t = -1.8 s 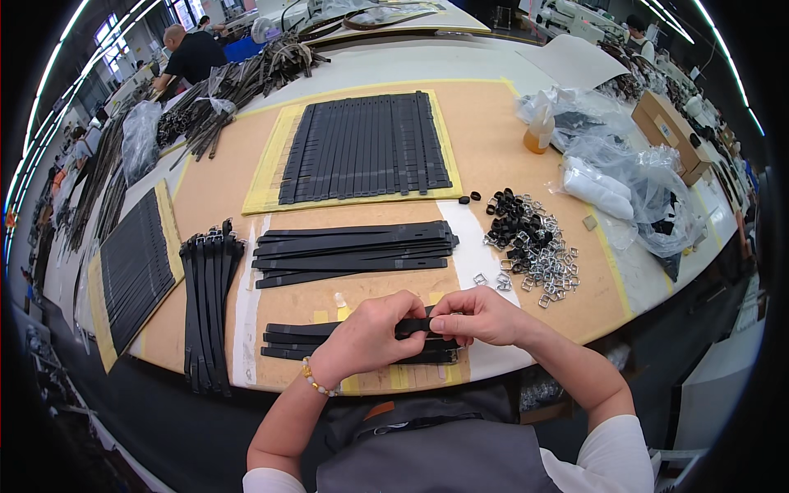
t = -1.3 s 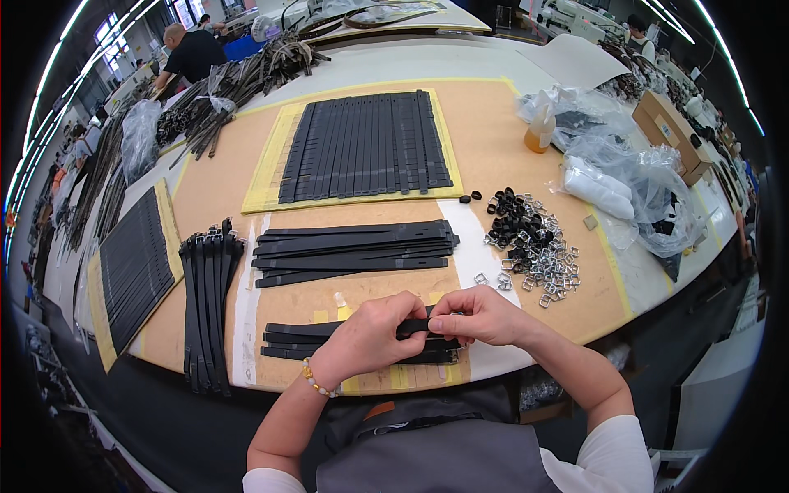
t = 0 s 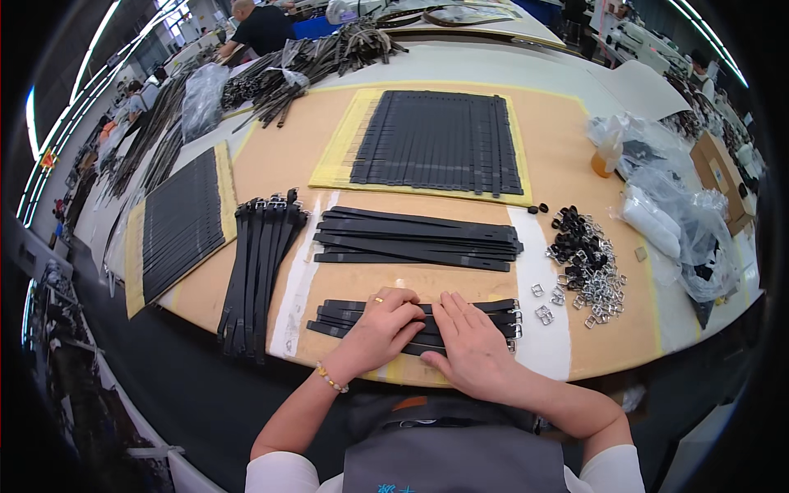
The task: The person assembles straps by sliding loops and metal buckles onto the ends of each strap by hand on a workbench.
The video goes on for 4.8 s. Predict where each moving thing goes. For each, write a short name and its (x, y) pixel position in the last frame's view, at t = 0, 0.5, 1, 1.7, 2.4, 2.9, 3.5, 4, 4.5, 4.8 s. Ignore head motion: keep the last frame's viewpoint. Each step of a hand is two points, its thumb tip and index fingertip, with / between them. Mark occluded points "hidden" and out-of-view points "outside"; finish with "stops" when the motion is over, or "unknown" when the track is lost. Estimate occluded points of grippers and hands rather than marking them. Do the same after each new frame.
bundle of black buckled straps: (417, 327) (409, 382) (415, 382) (251, 282) (254, 278) (257, 281) (253, 270) stops
bundle of plain black straps: (417, 240) (417, 240) (417, 240) (417, 240) (417, 240) (417, 240) (412, 241) (419, 272) stops
left hand: (418, 326)/(419, 317) (376, 394)/(358, 381) (401, 419)/(413, 419) (251, 300)/(265, 297) (223, 328)/(210, 316) (217, 340)/(203, 327) (278, 305)/(268, 287) (431, 280)/(427, 244) (427, 279)/(427, 244) (424, 275)/(424, 244)
right hand: (427, 355)/(442, 307) (437, 396)/(420, 357) (436, 386)/(416, 346) (242, 274)/(233, 254) (245, 289)/(238, 273) (244, 290)/(236, 271) (369, 234)/(376, 209) (447, 275)/(451, 245) (485, 272)/(486, 255) (488, 255)/(492, 246)

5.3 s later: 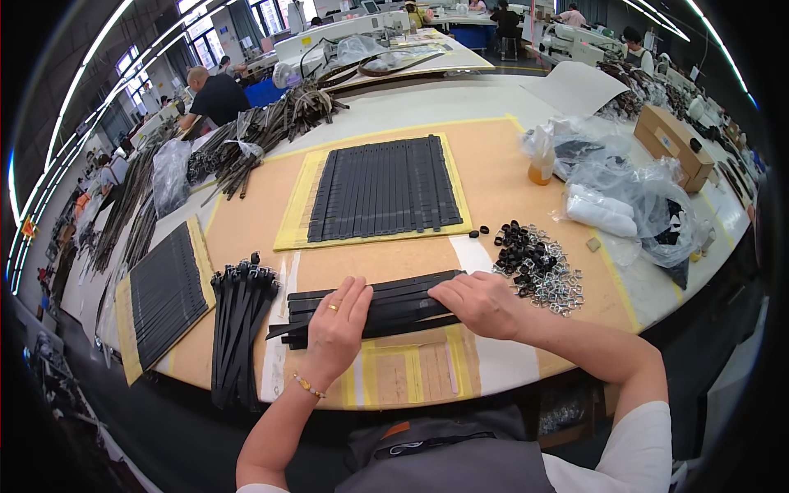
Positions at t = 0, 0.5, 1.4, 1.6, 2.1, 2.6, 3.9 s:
black strap: hidden (378, 341) (382, 332) (381, 336) (373, 351) (370, 353) (398, 345)
small black loop: (473, 233) (473, 233) (473, 233) (473, 233) (475, 231) (510, 377) hidden
left hand: (359, 316)/(370, 291) (369, 348)/(378, 332) (343, 344)/(338, 338) (324, 355)/(311, 345) (432, 347)/(434, 327) (427, 353)/(430, 338) (410, 344)/(412, 332)
right hand: (451, 304)/(442, 295) (464, 328)/(466, 317) (461, 329)/(464, 322) (460, 323)/(464, 320) (463, 242)/(467, 236) (504, 350)/(500, 347) (525, 446)/(524, 443)

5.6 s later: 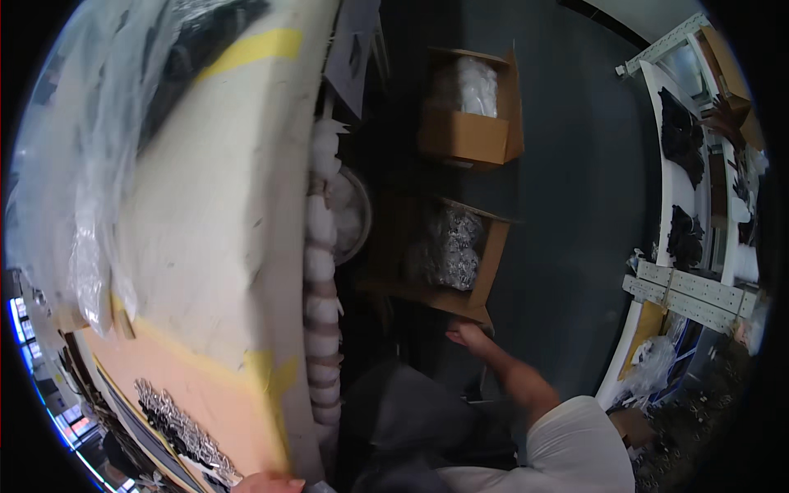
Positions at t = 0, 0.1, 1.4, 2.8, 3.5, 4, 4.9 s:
left hand: (291, 480)/(289, 463) outside/(289, 486) (259, 459)/(224, 442) outside outside outside outside
right hand: (451, 328)/(448, 330) (443, 310)/(441, 309) (413, 327)/(411, 323) outside outside outside outside

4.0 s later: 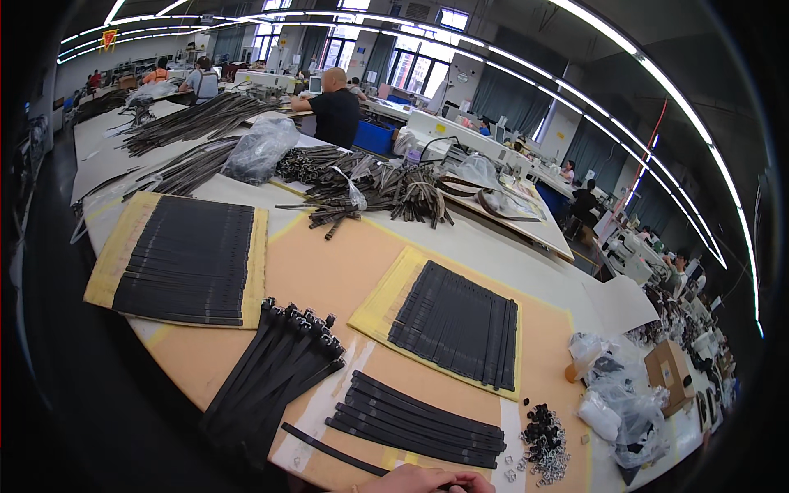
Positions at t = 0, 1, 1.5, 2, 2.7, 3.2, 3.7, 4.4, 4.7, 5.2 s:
black strap: (370, 468) (391, 472) (429, 489) (429, 489) (398, 472) (400, 470) (423, 480) (414, 483) (419, 484) (421, 484)
small black loop: hidden (439, 485) outside outside hidden hidden hidden hidden hidden hidden
silver metal buckle: hidden hidden hidden hidden hidden hidden (499, 456) (498, 486) (497, 487) (489, 488)
right hand: (451, 486)/(452, 473) (476, 475)/(482, 470) unknown

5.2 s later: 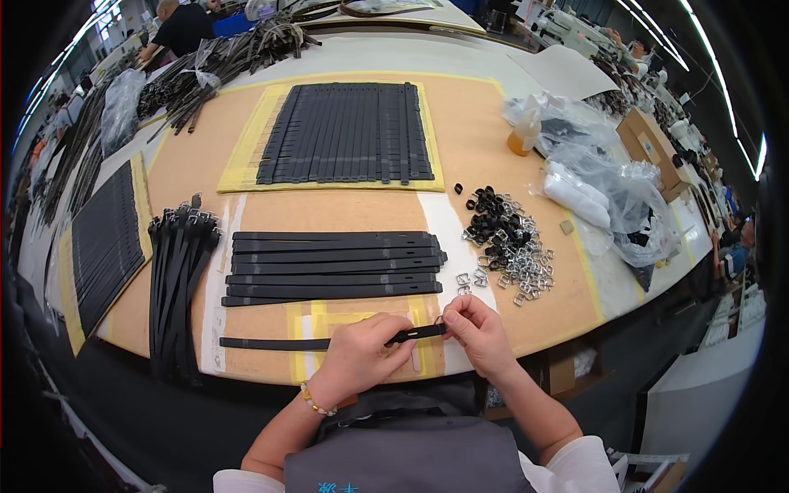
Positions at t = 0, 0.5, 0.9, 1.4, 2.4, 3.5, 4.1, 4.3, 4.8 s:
silver metal buckle: (440, 324) (431, 329) (415, 336) (412, 343) hidden (429, 346) (432, 342) stops
left hand: (410, 343)/(407, 329) (408, 343)/(403, 330) (411, 347)/(403, 333) (410, 354)/(405, 339) (405, 370)/(406, 349) (396, 361)/(395, 346) (406, 364)/(403, 348) (402, 361)/(399, 346) (402, 300)/(402, 287)
right hand: (444, 318)/(444, 316) (432, 329)/(438, 323) (428, 338)/(425, 324) (414, 342)/(416, 332) (407, 358)/(401, 350) (408, 351)/(408, 354) (408, 356)/(412, 361) (420, 331)/(428, 331) (477, 242)/(481, 235)

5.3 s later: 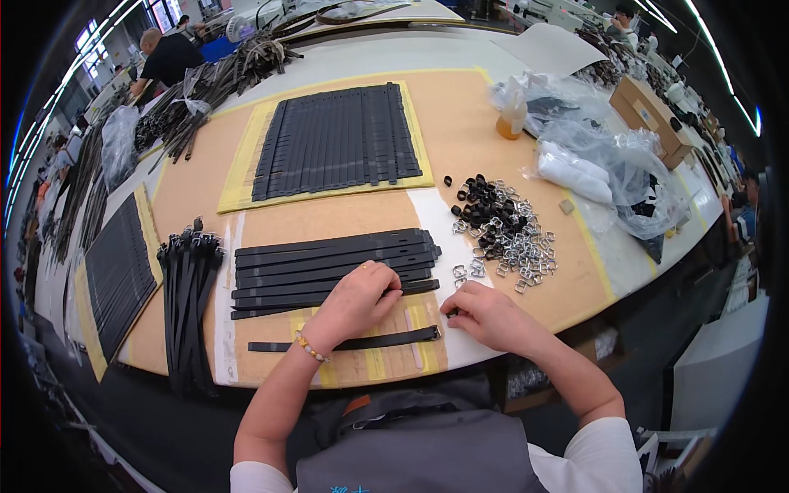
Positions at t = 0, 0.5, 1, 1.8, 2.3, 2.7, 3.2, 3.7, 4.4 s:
black strap: (335, 298) (336, 302) (334, 299) (331, 319) (332, 322) (332, 323) (335, 331) (336, 326) (339, 338)
small black loop: (450, 313) (420, 289) (406, 298) (382, 315) (384, 318) hidden hidden hidden hidden
silver metal buckle: (461, 282) (462, 281) (462, 280) (448, 305) (440, 312) (435, 313) (419, 315) (421, 316) hidden
left hand: (398, 296)/(391, 288) (401, 304)/(399, 288) (360, 299)/(358, 285) (396, 325)/(391, 309) (402, 326)/(398, 310) (407, 328)/(402, 313) (413, 328)/(410, 311) (417, 332)/(410, 313) (416, 344)/(414, 326)
right hand: (452, 321)/(451, 308) (437, 289)/(428, 282) (461, 261)/(460, 257) (451, 306)/(449, 303) (443, 314)/(447, 299) (436, 318)/(447, 306) (419, 318)/(433, 306) (426, 318)/(430, 307) (425, 322)/(418, 315)

